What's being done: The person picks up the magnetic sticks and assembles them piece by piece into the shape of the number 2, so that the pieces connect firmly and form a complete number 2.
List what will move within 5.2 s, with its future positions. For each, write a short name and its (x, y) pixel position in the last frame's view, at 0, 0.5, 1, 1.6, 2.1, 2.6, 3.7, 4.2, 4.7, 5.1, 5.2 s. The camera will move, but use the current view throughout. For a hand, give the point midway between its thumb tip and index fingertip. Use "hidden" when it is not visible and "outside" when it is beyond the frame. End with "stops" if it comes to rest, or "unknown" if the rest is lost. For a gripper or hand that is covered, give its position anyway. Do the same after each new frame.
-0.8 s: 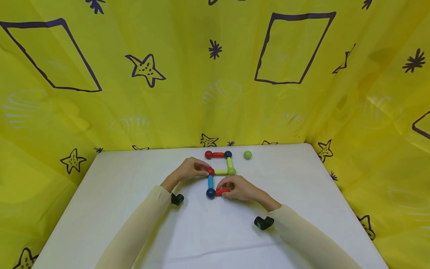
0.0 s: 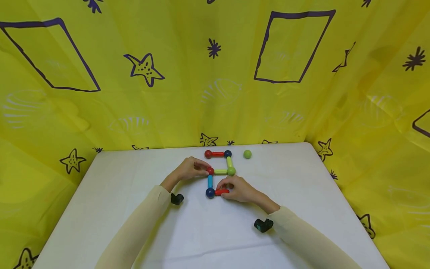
right hand: (222, 194) (222, 192) (228, 179) (245, 170) (253, 159) (253, 153) (250, 154) (250, 154) (251, 157) (252, 161) (252, 161)

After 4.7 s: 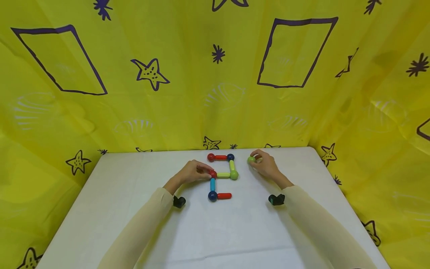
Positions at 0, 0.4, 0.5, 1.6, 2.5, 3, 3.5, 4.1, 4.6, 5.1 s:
light green magnetic ball: (251, 160) (252, 163) (252, 164) (248, 175) (241, 186) (239, 192) stops
left hand: (215, 175) (216, 175) (215, 175) (215, 175) (215, 175) (215, 174) (215, 172) (224, 177) (230, 194) (229, 197)
right hand: (254, 160) (255, 164) (255, 165) (251, 177) (244, 188) (241, 193) stops

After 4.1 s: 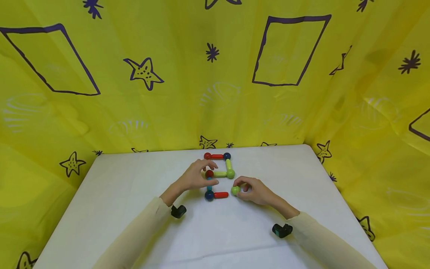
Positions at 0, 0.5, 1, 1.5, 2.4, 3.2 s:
left hand: (220, 176) (227, 193) stops

